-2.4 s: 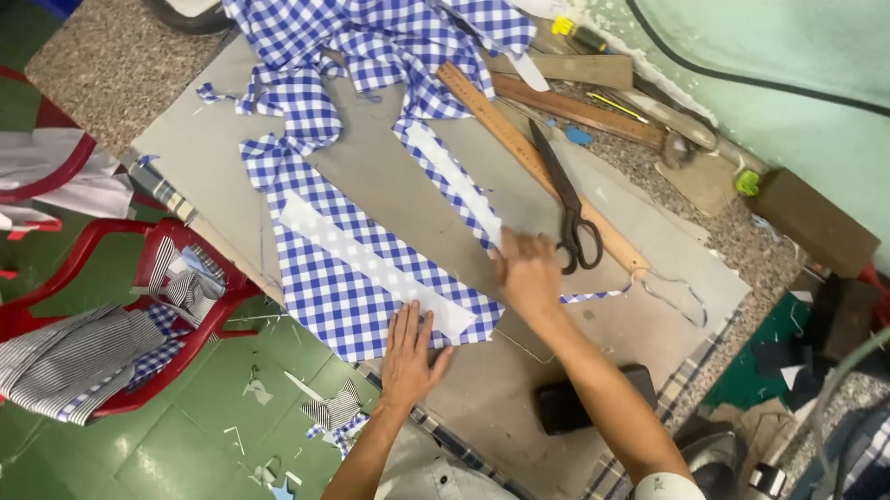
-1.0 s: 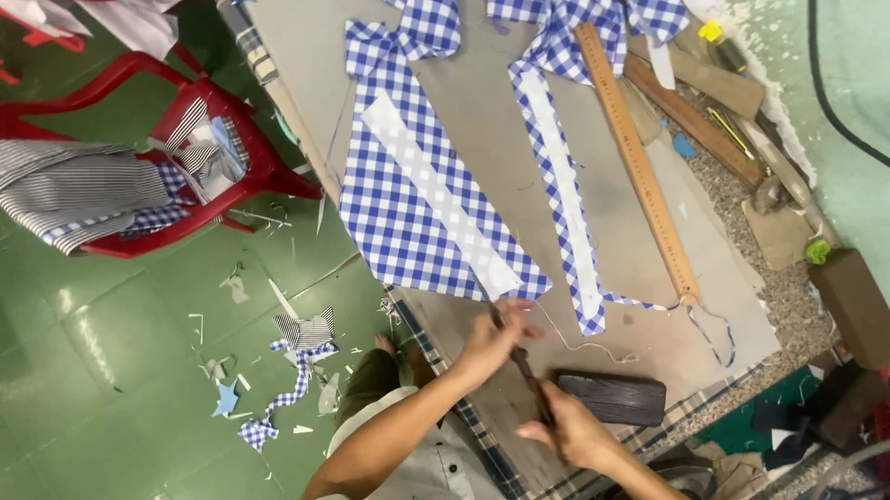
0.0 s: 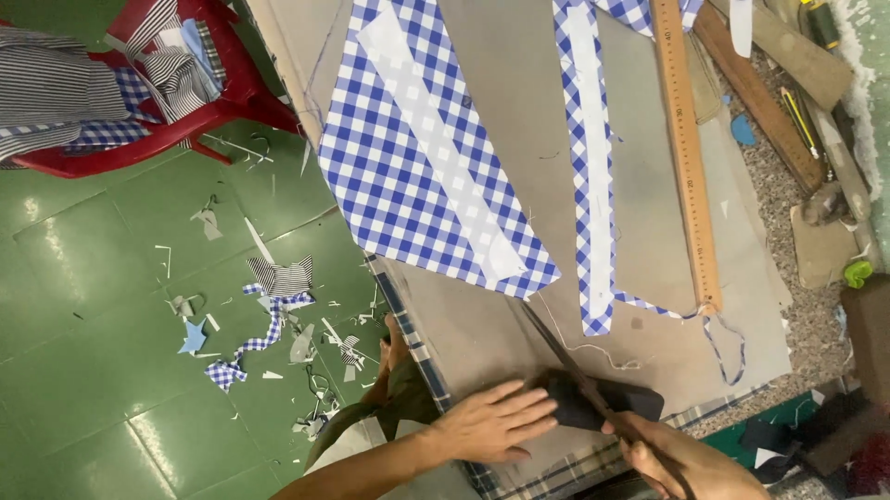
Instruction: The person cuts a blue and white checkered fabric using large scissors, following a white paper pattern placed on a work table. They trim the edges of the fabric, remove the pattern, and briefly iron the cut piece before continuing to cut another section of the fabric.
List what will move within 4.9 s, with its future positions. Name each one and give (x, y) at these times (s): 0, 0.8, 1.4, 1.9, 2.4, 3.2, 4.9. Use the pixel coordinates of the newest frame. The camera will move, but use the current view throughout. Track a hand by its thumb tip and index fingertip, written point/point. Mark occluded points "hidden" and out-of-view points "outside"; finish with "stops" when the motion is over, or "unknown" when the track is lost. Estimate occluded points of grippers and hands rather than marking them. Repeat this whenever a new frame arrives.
large dark tailor's scissors: (590, 392) (535, 367) (520, 348) (504, 314) (501, 290) (481, 240) (451, 167)
black rectangular block: (598, 401) (637, 392) stops
left hand: (533, 460)/(552, 410) (461, 310)/(438, 263) (457, 306)/(437, 262) (444, 289)/(417, 240) (432, 250)/(401, 198) (418, 187)/(380, 133) (413, 182)/(380, 133)
right hand: (641, 425)/(604, 422) (564, 413)/(532, 401) (531, 394)/(524, 391) (518, 358)/(502, 356) (512, 334)/(496, 332) (490, 281)/(482, 289) (480, 189)/(455, 184)

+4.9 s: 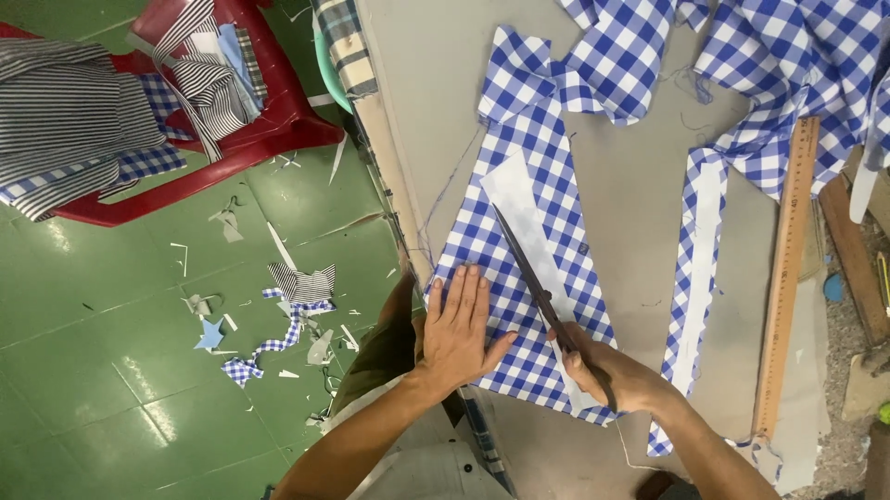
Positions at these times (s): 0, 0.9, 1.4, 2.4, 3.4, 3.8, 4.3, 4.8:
large dark tailor's scissors: (544, 299) (576, 385) (561, 401) (474, 318) (392, 280) (385, 281) (416, 219) (428, 203)
checkered fabric piece with wide white pattern: (540, 271) (540, 271) (540, 271) (540, 271) (540, 271) (540, 271) (560, 292) (561, 290)
wide checkered fabric offcut: (494, 312) (431, 324) (385, 307) hidden hidden hidden hidden hidden
irregular checkered fabric scrap: (570, 76) (570, 76) (570, 76) outside outside outside outside outside
left hand: (517, 334)/(486, 278) (380, 337)/(384, 312) (368, 330)/(364, 311) (472, 93)/(530, 10) (476, 140)/(524, 84) (468, 91)/(473, 82) (520, 52)/(532, 40) (520, 49)/(538, 38)
right hand: (574, 330)/(555, 332) (584, 452)/(552, 420) (561, 464)/(533, 428) (430, 342)/(423, 327) (342, 320)/(340, 307) (333, 322)/(335, 309) (378, 257)/(353, 238) (388, 235)/(367, 224)

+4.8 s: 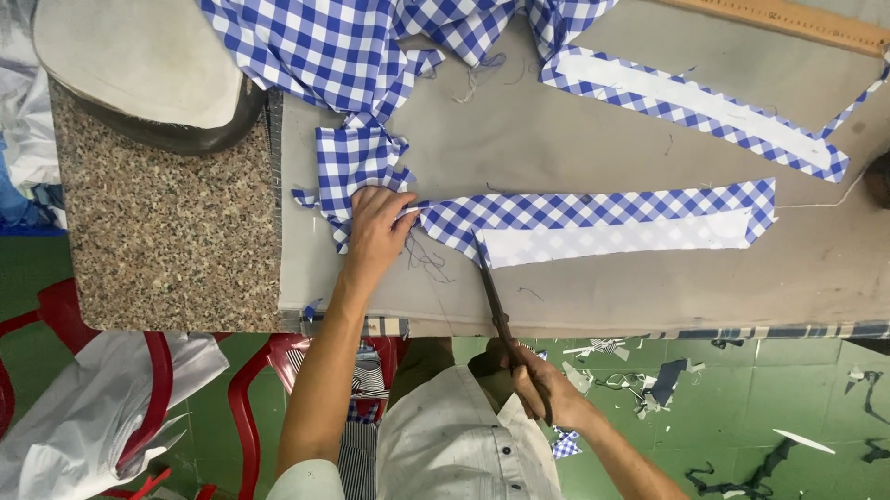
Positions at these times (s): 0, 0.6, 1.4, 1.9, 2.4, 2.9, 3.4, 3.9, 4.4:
large dark tailor's scissors: (501, 321) (489, 296) (733, 363) (751, 307) (753, 272) (776, 280) (750, 271) (771, 275) (827, 327)
checkered fabric piece with wide white pattern: (619, 226) (619, 226) (619, 226) (619, 226) (619, 226) (610, 221) (627, 214) (463, 152) (578, 217)
irregular checkered fabric scrap: (359, 178) (363, 178) (370, 213) stops
left hand: (416, 210)/(413, 194) (418, 210)/(414, 200) (620, 289)/(611, 243) (637, 275)/(614, 228) (635, 274)/(616, 232) (496, 214)/(463, 211) (539, 194)/(476, 180) (539, 232)/(525, 218) (772, 314)/(746, 299)
right hand: (515, 373)/(498, 366) (501, 340)/(484, 349) (740, 419)/(695, 401) (766, 347)/(719, 345) (756, 313)/(727, 323) (759, 332)/(726, 318) (751, 329)/(716, 313) (801, 325)/(760, 315) (873, 378)/(834, 355)

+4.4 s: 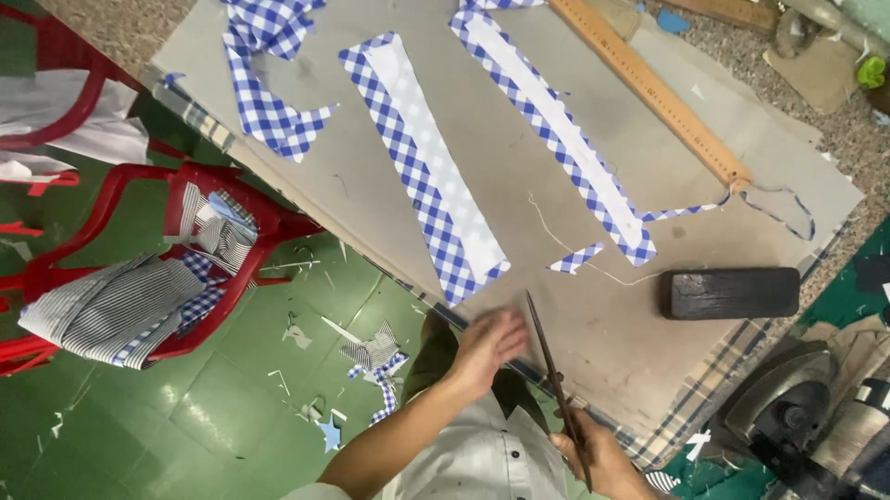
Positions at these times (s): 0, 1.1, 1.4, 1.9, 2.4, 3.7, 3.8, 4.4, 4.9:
large dark tailor's scissors: (555, 379) (479, 341) (482, 330) (473, 296) (454, 252) (408, 149) (409, 148) (373, 98) (451, 109)
left hand: (500, 315)/(505, 310) (458, 311)/(449, 283) (457, 312)/(449, 283) (448, 298)/(440, 270) (434, 250)/(421, 240) (421, 236)/(413, 226) (419, 235)/(411, 226) (421, 237)/(414, 236) (425, 239)/(423, 218)
right hand: (551, 433)/(549, 411) (482, 388)/(483, 391) (490, 378)/(484, 374) (484, 339)/(478, 343) (465, 296)/(467, 309) (429, 179)/(436, 212) (430, 177)/(437, 213) (389, 128)/(405, 166) (449, 151)/(469, 166)

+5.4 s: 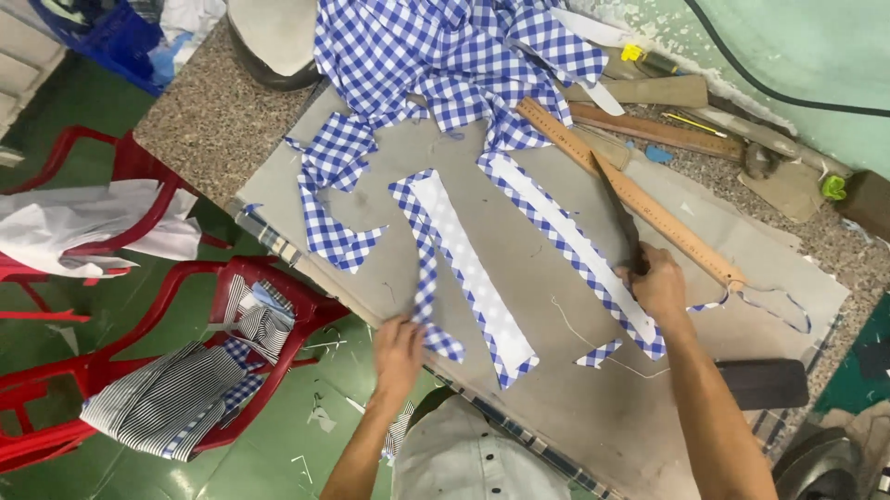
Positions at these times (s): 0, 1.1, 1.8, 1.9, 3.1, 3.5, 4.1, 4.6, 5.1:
checkered fabric piece with wide white pattern: (470, 278) (470, 278) (470, 278) (470, 278) (458, 287) (453, 300) stops
black rectangular block: (758, 385) (758, 385) (758, 385) (758, 385) (758, 385) (758, 385) (758, 385) (606, 390) (467, 317)
steam iron: (823, 469) (823, 469) (823, 469) (823, 469) (823, 469) (823, 469) (823, 469) (826, 494) (804, 489)
irregular checkered fabric scrap: (331, 174) (381, 170) (346, 407) (394, 372) stops
tiny checkered fabric snippet: (599, 354) (599, 354) (581, 356) (577, 384) hidden hidden hidden hidden hidden
left hand: (422, 333)/(418, 330) (347, 196)/(360, 187) (380, 381)/(387, 369) (434, 346)/(442, 327) (414, 259)/(420, 253) (357, 269)/(393, 247) (528, 393)/(545, 363) (595, 420)/(618, 386) (464, 350)/(467, 313)
right hand: (617, 269)/(642, 245) (539, 366)/(563, 357) (570, 355)/(600, 334) (566, 387)/(595, 366) (531, 355)/(526, 354) (582, 405)/(582, 380) (652, 444)/(686, 437) outside (833, 477)/outside

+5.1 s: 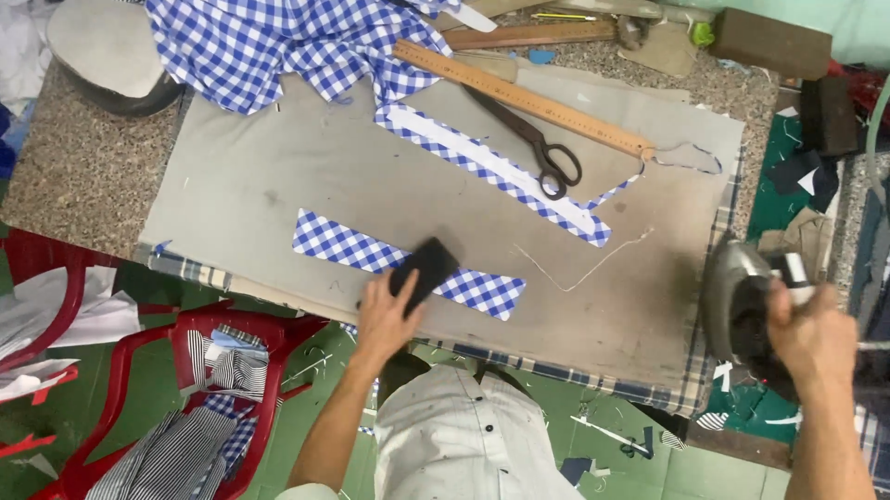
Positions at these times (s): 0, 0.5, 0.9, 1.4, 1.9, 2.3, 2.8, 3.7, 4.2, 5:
checkered fabric piece with wide white pattern: (403, 262) (403, 262) (403, 262) (403, 262) (403, 262) (403, 262) (403, 262) (403, 262) (400, 261) (501, 178)
black rectangular block: (420, 274) (176, 233) (170, 230) (202, 227) (360, 247) (494, 290) (541, 238) (309, 156) (288, 153) (288, 153)
steam iron: (758, 308) (364, 257) (273, 226) (298, 229) (476, 297) (618, 339) (696, 290) (685, 276) stops
left hand: (427, 305)/(417, 268) (213, 249)/(178, 231) (205, 243)/(169, 230) (221, 251)/(197, 223) (356, 276)/(381, 247) (483, 311)/(509, 287) (537, 262)/(554, 233) (304, 179)/(311, 151) (324, 280)/(325, 255) (421, 156)/(431, 145)
right hand: (774, 286)/(803, 306) (335, 258)/(361, 243) (240, 224)/(261, 196) (255, 233)/(286, 209) (443, 294)/(466, 282) (599, 321)/(621, 323) (701, 256)/(731, 265) (579, 384)/(592, 411) (481, 317)/(472, 286) (575, 251)/(571, 231)

